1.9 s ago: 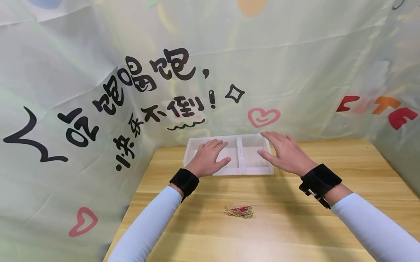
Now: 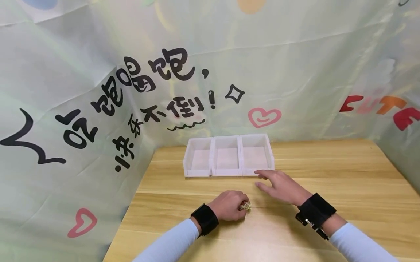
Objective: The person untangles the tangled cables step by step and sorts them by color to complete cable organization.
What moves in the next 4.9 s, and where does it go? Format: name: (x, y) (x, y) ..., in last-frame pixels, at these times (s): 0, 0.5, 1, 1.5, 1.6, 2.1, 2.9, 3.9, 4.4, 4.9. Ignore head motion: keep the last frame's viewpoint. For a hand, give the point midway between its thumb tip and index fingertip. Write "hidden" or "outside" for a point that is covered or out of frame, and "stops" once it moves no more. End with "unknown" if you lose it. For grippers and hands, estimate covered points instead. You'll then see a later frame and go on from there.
tangled bundle of colored cables: (245, 206) (243, 193) (245, 188) (246, 186) (246, 186) (246, 185) (242, 186) (247, 187) (232, 191) (219, 191)
thin yellow cable: hidden hidden hidden hidden hidden hidden (258, 170) (257, 165) (257, 162) (228, 151)
left hand: (250, 209) (252, 195) (253, 189) (257, 188) (256, 188) (258, 188) (256, 185) (259, 188) (244, 195) (232, 193)
right hand: (259, 179) (256, 191) (254, 188) (253, 185) (254, 185) (257, 180) (268, 167) (253, 171) (257, 144) (230, 136)

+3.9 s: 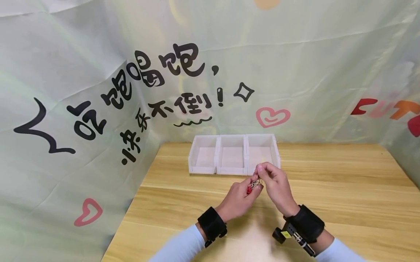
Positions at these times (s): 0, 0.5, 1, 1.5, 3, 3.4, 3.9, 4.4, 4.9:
tangled bundle of colored cables: (253, 186) (238, 190) (226, 189) (223, 188) (226, 179) (232, 182) (236, 182) (246, 191) (243, 192)
thin yellow cable: (266, 165) (266, 162) (236, 150) (236, 156) stops
left hand: (265, 189) (250, 194) (238, 192) (237, 190) (240, 181) (246, 185) (247, 187) (258, 198) (256, 198)
right hand: (261, 171) (266, 144) (237, 134) (235, 145) (240, 173) (241, 179) (260, 162) (258, 163) (251, 182)

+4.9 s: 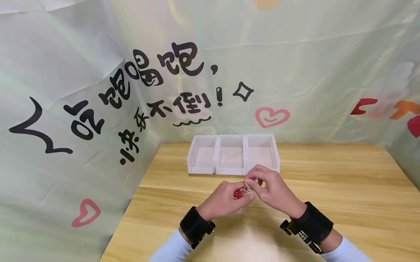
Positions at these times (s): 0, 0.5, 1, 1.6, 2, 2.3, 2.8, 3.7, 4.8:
tangled bundle of colored cables: (242, 192) (243, 194) (229, 187) (222, 184) (222, 186) (221, 186) (226, 187) (231, 187) (239, 192)
thin black-and-white cable: hidden hidden (272, 169) (281, 144) (266, 143) (255, 158) stops
left hand: (255, 198) (252, 201) (237, 193) (233, 190) (233, 191) (233, 191) (241, 190) (245, 191) (258, 189)
right hand: (250, 182) (254, 193) (283, 172) (288, 144) (274, 137) (270, 146) (270, 149) (260, 164) (247, 188)

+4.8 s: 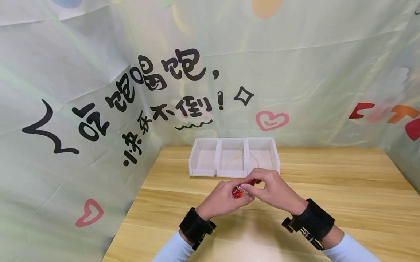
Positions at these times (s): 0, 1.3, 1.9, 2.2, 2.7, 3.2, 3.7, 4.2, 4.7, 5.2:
tangled bundle of colored cables: (240, 192) (233, 192) (219, 191) (217, 190) (212, 192) (205, 192) (203, 190) (211, 189) (215, 188) (221, 188)
thin red cable: hidden (241, 189) (244, 174) (234, 163) (211, 157) (205, 145) (207, 160) stops
left hand: (258, 190) (241, 197) (230, 196) (230, 194) (224, 195) (218, 194) (216, 192) (224, 190) (228, 190) (233, 190)
right hand: (247, 189) (248, 193) (257, 179) (245, 167) (221, 159) (212, 147) (212, 139) (217, 147) (221, 153) (227, 161)

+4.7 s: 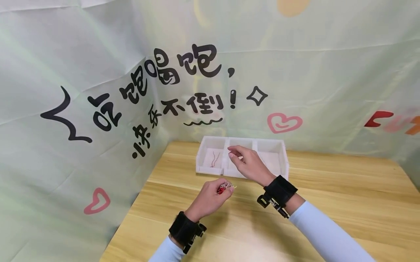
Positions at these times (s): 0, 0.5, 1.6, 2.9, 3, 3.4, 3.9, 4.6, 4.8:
tangled bundle of colored cables: (224, 188) (230, 188) (235, 190) (231, 190) (232, 190) (236, 192) (234, 192) (224, 188) (224, 189)
thin black-and-white cable: hidden hidden hidden (252, 184) (251, 181) (251, 187) (251, 194) (273, 176) (272, 167)
left hand: (237, 190) (243, 190) (249, 193) (244, 195) (246, 195) (251, 197) (246, 196) (237, 192) (238, 193)
right hand: (232, 152) (238, 161) (248, 190) (261, 185) (257, 181) (245, 197) (263, 200) (281, 174) (280, 166)

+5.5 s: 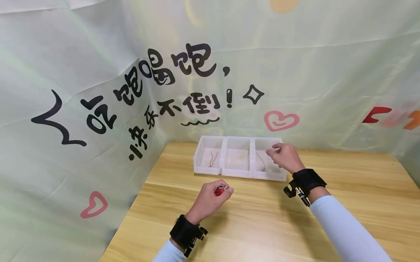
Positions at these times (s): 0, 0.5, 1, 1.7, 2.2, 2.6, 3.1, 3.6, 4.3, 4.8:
tangled bundle of colored cables: (220, 190) (222, 190) (227, 191) (229, 191) (230, 190) (231, 190) (223, 184) (228, 183) (218, 178) (204, 173)
thin yellow cable: hidden hidden hidden hidden (237, 189) (239, 189) (234, 185) (234, 179) (236, 181) (258, 180)
left hand: (236, 193) (237, 193) (241, 194) (243, 194) (244, 194) (245, 194) (238, 187) (242, 183) (231, 178) (217, 176)
right hand: (273, 150) (276, 154) (272, 160) (259, 173) (249, 184) (245, 194) (255, 189) (242, 187) (249, 192) (270, 188)

